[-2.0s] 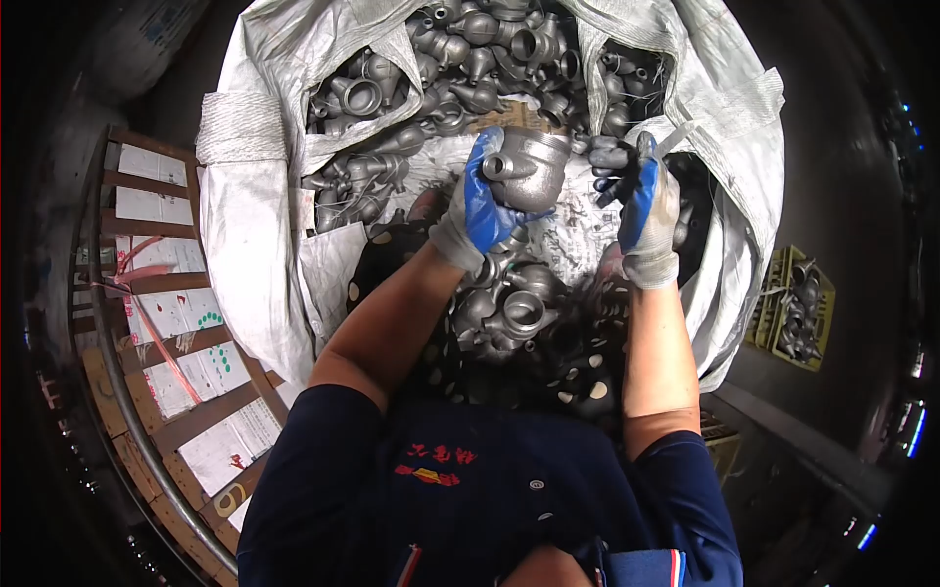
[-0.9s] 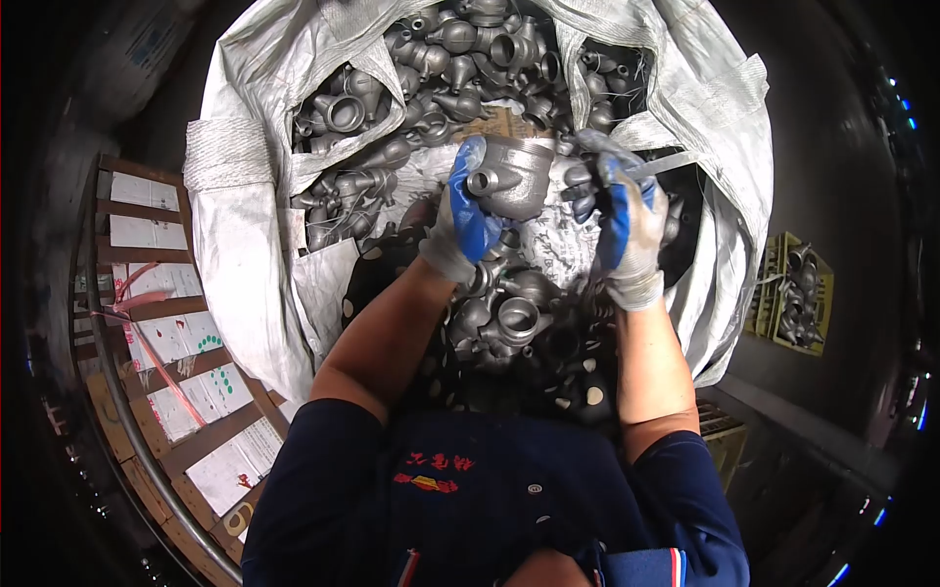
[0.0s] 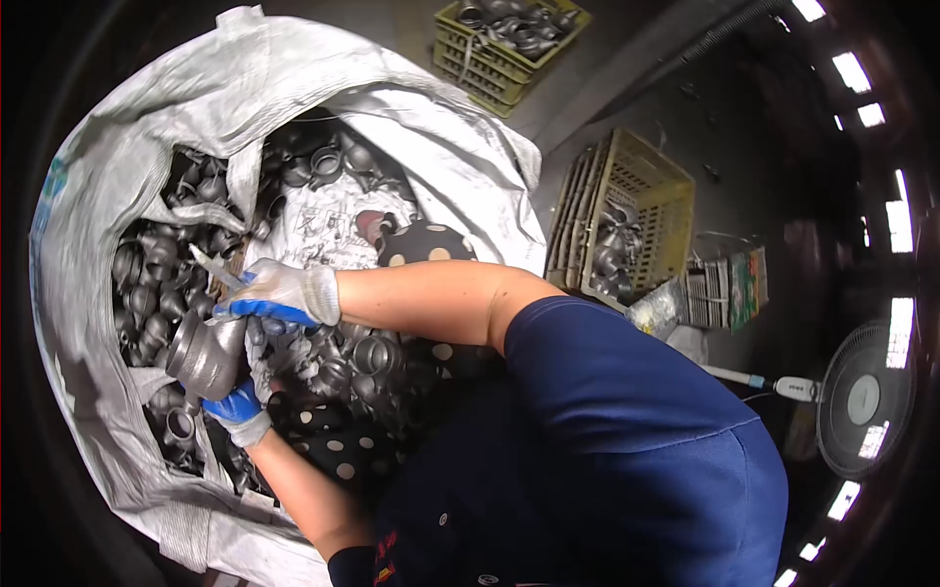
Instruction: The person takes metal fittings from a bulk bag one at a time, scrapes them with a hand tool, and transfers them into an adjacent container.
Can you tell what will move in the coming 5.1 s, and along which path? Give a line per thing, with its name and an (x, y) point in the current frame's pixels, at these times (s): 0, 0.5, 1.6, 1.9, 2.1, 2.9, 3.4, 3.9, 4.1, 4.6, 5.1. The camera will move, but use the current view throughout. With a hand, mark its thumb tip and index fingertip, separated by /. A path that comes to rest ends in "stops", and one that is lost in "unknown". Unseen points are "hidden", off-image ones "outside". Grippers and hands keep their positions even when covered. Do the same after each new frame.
gray cast metal fitting: (204, 354) (518, 172) hidden hidden hidden hidden hidden hidden hidden hidden hidden
flat metal scraping tool: (217, 270) (597, 148) hidden hidden hidden (225, 204) (212, 268) (207, 339) (214, 349) (206, 325) (208, 296)
gray cast metal fitting: hidden hidden hidden hidden (361, 157) (245, 268) (191, 368) (187, 395) (193, 381) (199, 395) (194, 366)
left hand: (207, 366)/(201, 336) (207, 336)/(217, 317) (224, 349)/(227, 333) (219, 358)/(218, 339) (208, 361)/(209, 342) (206, 356)/(219, 336) (182, 382)/(182, 346) (164, 421)/(159, 386) (166, 415)/(153, 388) (159, 421)/(146, 390) (186, 398)/(180, 378)
right hand: (223, 311)/(232, 316) (582, 176)/(562, 173) (333, 179)/(334, 164) (333, 153)/(336, 144) (332, 143)/(337, 135) (242, 243)/(239, 235) (237, 390)/(220, 385) (228, 375)/(233, 370) (240, 386)/(237, 381) (235, 363)/(235, 360) (213, 336)/(209, 328)

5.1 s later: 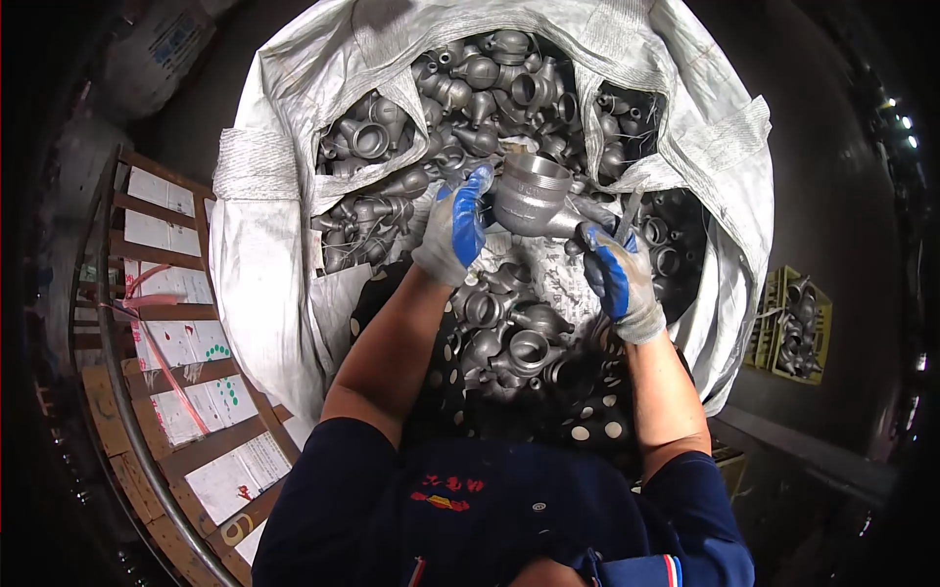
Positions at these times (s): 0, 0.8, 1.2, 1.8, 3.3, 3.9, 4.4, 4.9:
flat metal scraping tool: (627, 219) (636, 215) (643, 215) (632, 219) (595, 209) (567, 226) hidden hidden
gray cast metal fitting: (532, 195) (546, 188) (547, 195) (552, 208) (89, 303) hidden hidden hidden
gray cast metal fitting: (665, 263) (665, 263) (665, 263) (665, 263) (665, 263) (665, 263) (665, 255) (646, 263)
left hand: (482, 180)/(497, 169) (496, 178)/(512, 158) (499, 172)/(512, 148) (511, 197)/(518, 173) (86, 344)/(69, 332) (260, 182)/(281, 161) (560, 248)/(571, 240) (556, 228)/(572, 213)
right hand: (592, 230)/(580, 212) (613, 230)/(599, 238) (611, 228)/(598, 205) (623, 214)/(599, 237) (569, 265)/(547, 251) (558, 250)/(553, 252) (655, 267)/(662, 266) (646, 264)/(648, 270)

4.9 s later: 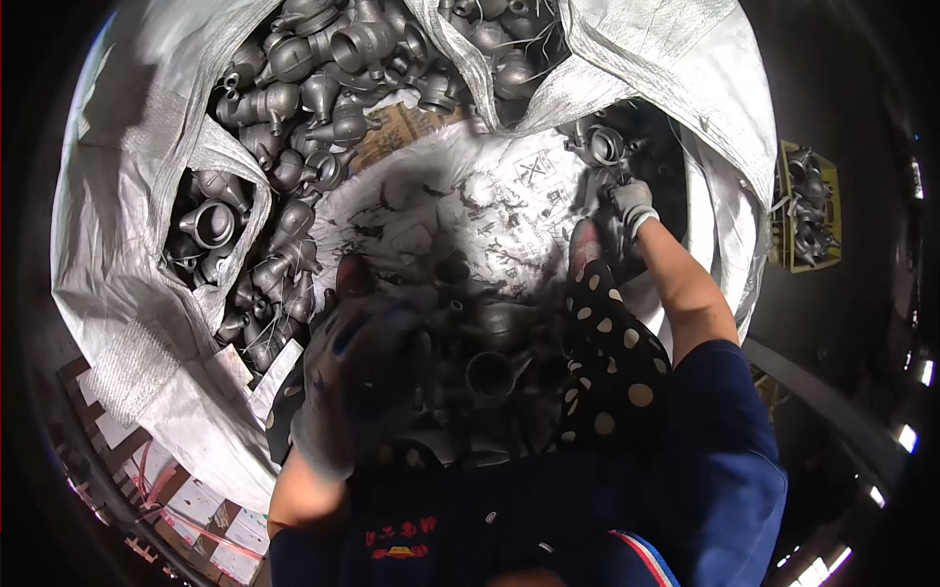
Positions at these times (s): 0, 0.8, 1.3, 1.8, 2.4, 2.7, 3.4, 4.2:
flat metal scraping tool: hidden (470, 288) (409, 330) (488, 302) (517, 261) (520, 282) (560, 249) (535, 291)
gray cast metal fitting: (608, 185) (303, 356) (295, 340) (307, 332) (328, 311) (333, 303) (379, 322) (358, 336)
left hand: (410, 337)/(422, 309) (234, 288)/(277, 263) (233, 276)/(265, 231) (247, 283)/(265, 244) (306, 350)/(268, 247) (378, 326)/(287, 254) (311, 269)/(335, 247) (299, 308)/(313, 259)
right hand: (608, 187)/(613, 192) (429, 367)/(423, 293) (403, 396)/(391, 352) (441, 362)/(426, 295) (506, 291)/(470, 274) (485, 309)/(468, 312) (508, 301)/(488, 287) (501, 314)/(497, 353)

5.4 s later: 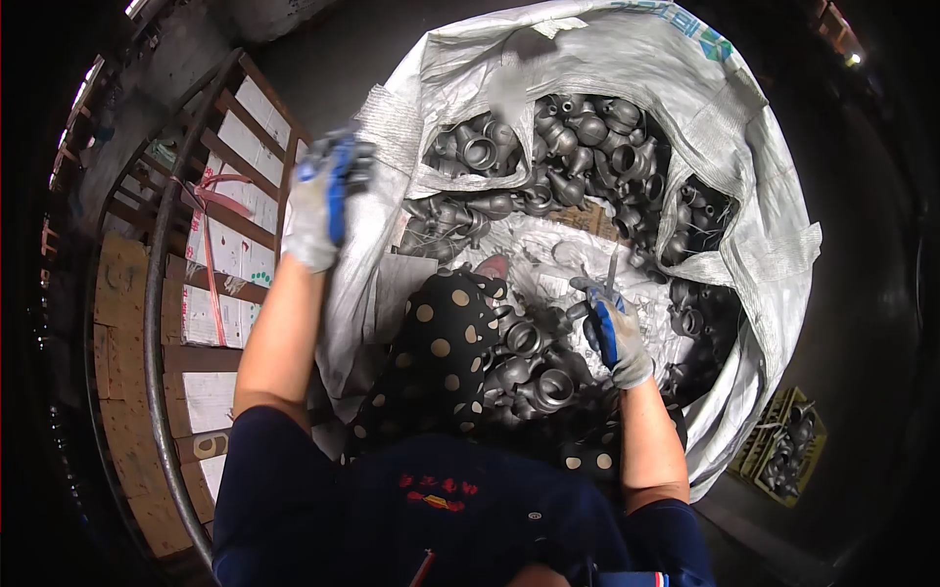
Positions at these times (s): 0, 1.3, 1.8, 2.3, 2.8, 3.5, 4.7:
flat metal scraping tool: (611, 274) (618, 276) (669, 262) (665, 272) (677, 271) (700, 276) (711, 279)
gray cast metal fitting: hidden (523, 248) (620, 228) (640, 239) (628, 237) (642, 237) (645, 245)
left hand: (343, 143)/(356, 131) (512, 231)/(521, 224) (595, 231)/(611, 217) (627, 237)/(639, 227) (607, 182)/(621, 183) (617, 209)/(626, 202) (614, 199)/(623, 213)
right hand: (593, 299)/(579, 293) (598, 309)/(594, 300) (640, 280)/(643, 267) (630, 290)/(633, 275) (667, 294)/(653, 286) (685, 280)/(670, 279) (691, 282)/(669, 286)

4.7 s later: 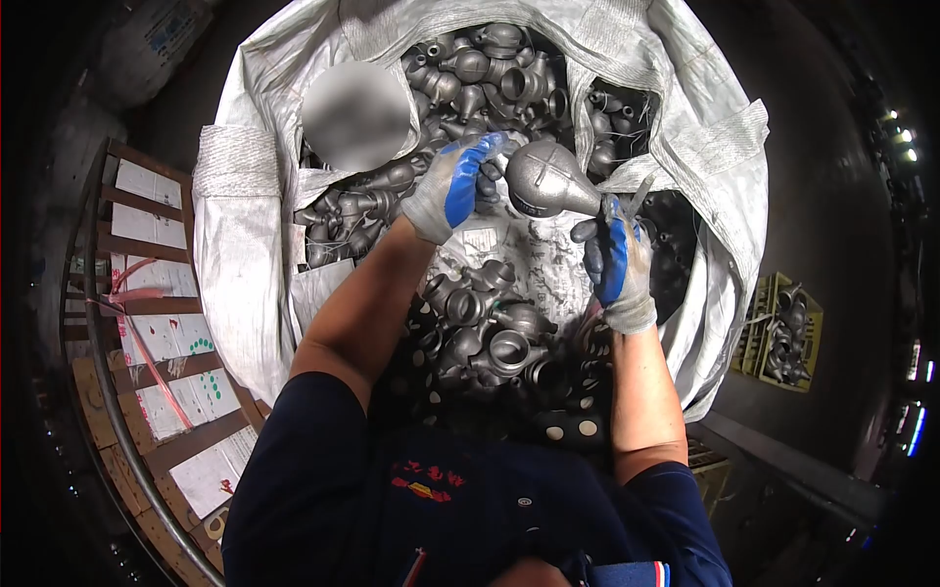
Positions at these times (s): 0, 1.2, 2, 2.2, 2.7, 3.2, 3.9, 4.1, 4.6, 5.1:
flat metal scraping tool: (639, 197) (558, 225) (544, 218) (554, 222) (551, 208) (600, 201) (642, 201) (636, 199) stops
gray cast metal fitting: (543, 179) (76, 327) hidden hidden hidden hidden hidden hidden hidden hidden
gray cast metal fitting: hidden hidden (403, 205) (413, 210) (427, 202) (498, 209) (543, 192) (537, 182) (533, 197) (529, 214)
left hand: (489, 138)/(508, 150) (64, 342)/(47, 337) (418, 224)/(391, 197) (427, 232)/(399, 197) (421, 226)/(427, 201) (468, 239)/(490, 190) (492, 181)/(505, 161) (487, 185)/(497, 152) (487, 162)/(487, 162) (501, 196)/(505, 175)
right hand: (614, 208)/(589, 218) (537, 242)/(515, 228) (525, 235)/(513, 242) (525, 248)/(525, 249) (530, 232)/(515, 228) (569, 218)/(561, 199) (607, 217)/(600, 210) (602, 216)/(593, 198) (601, 216)/(593, 221) (602, 220)/(592, 208)

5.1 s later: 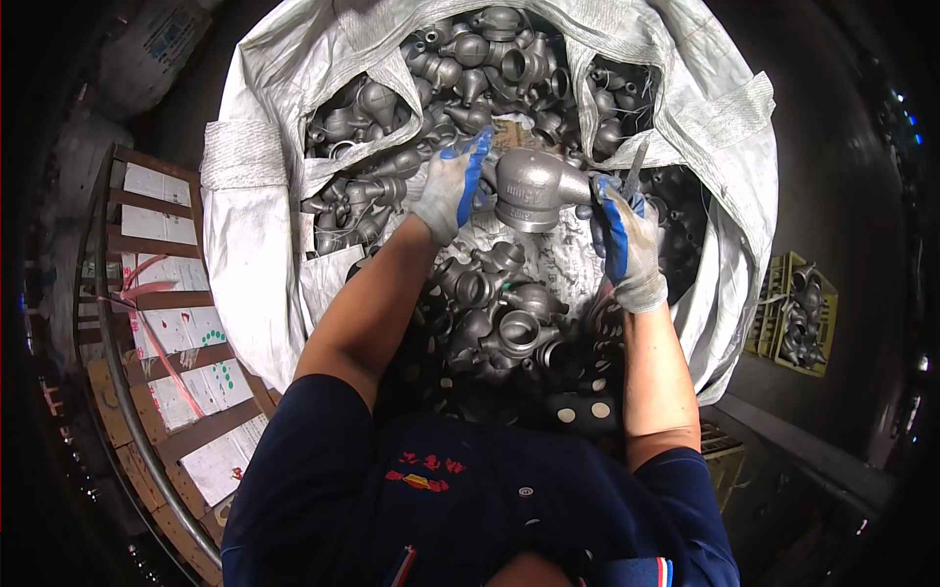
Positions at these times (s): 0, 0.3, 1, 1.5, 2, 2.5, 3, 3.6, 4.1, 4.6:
flat metal scraping tool: (634, 170) (635, 170) (558, 205) (592, 252) (694, 436) hidden hidden hidden hidden hidden
gray cast metal fitting: (530, 188) (533, 176) (158, 300) (97, 429) hidden hidden hidden hidden hidden hidden
left hand: (501, 172)/(504, 150) (499, 172)/(507, 137) (122, 308)/(123, 297) (87, 410)/(89, 408) unknown
right hand: (603, 191)/(593, 180) (610, 182)/(600, 191) (557, 222)/(539, 200) (546, 219)/(523, 211) (579, 229)/(554, 217) outside outside unknown

